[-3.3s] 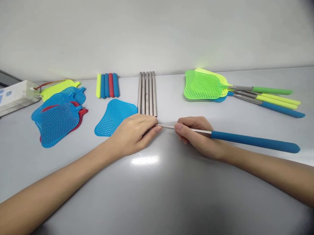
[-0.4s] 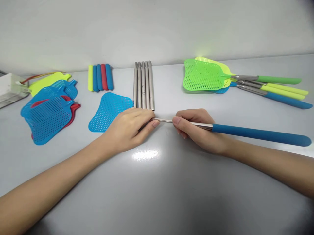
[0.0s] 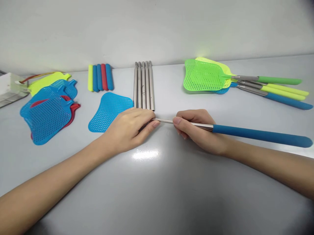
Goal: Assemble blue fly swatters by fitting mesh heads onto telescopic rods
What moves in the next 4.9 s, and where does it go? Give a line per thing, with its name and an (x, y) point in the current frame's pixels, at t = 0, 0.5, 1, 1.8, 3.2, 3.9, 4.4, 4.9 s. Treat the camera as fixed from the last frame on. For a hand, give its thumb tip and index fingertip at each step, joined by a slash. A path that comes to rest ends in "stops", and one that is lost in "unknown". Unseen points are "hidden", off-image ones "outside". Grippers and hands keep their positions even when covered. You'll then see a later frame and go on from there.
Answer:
blue mesh swatter head: (111, 111) (111, 111) (112, 111) (114, 112) (103, 109) (89, 124) (89, 122) (87, 117)
left hand: (157, 124)/(155, 125) (157, 124)/(153, 126) (157, 124)/(154, 126) (158, 125)/(149, 131) (152, 123)/(149, 123) (160, 133)/(153, 136) (160, 132)/(151, 138) (155, 126)/(146, 131)
right hand: (174, 120)/(186, 136) (174, 120)/(186, 137) (174, 120)/(185, 136) (176, 124)/(195, 136) (177, 116)/(190, 135) (165, 130)/(171, 143) (168, 131)/(189, 140) (170, 124)/(189, 137)

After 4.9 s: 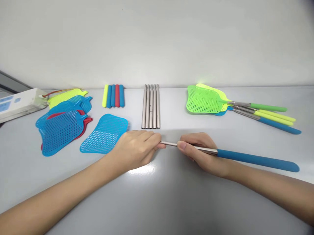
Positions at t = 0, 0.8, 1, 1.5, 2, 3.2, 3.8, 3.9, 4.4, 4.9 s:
blue mesh swatter head: (106, 133) (108, 129) (108, 129) (108, 128) (109, 128) (111, 127) stops
left hand: (163, 143)/(154, 147) (161, 141)/(154, 143) (162, 142)/(156, 142) (161, 142)/(159, 139) stops
right hand: (178, 143)/(194, 156) (178, 141)/(191, 156) stops

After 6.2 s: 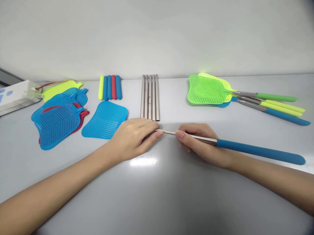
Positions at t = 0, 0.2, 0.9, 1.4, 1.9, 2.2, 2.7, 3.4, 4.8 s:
left hand: (159, 135)/(157, 134) (160, 135)/(157, 134) (160, 134)/(151, 137) (160, 134)/(150, 139) (160, 134)/(150, 139) (160, 134)/(150, 139) (160, 134)/(152, 137) stops

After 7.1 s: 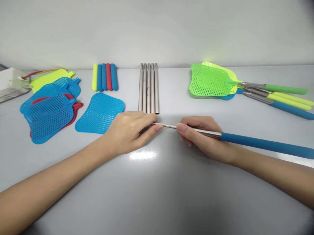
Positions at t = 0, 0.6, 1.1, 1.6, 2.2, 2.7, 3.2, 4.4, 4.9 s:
blue mesh swatter head: (101, 113) (102, 114) (103, 114) (104, 114) (105, 115) (107, 115) (109, 116) (109, 116) (106, 117)
telescopic rod with blue grip: (234, 138) (234, 139) (234, 138) (233, 138) (233, 138) (233, 139) (232, 138) (231, 138) (241, 137)
right hand: (177, 127)/(188, 144) (176, 127)/(186, 144) (177, 127)/(185, 143) (176, 126)/(186, 144) (177, 126)/(186, 143) (176, 127)/(186, 144) (176, 126)/(187, 144) (177, 126)/(189, 144) (184, 125)/(202, 143)

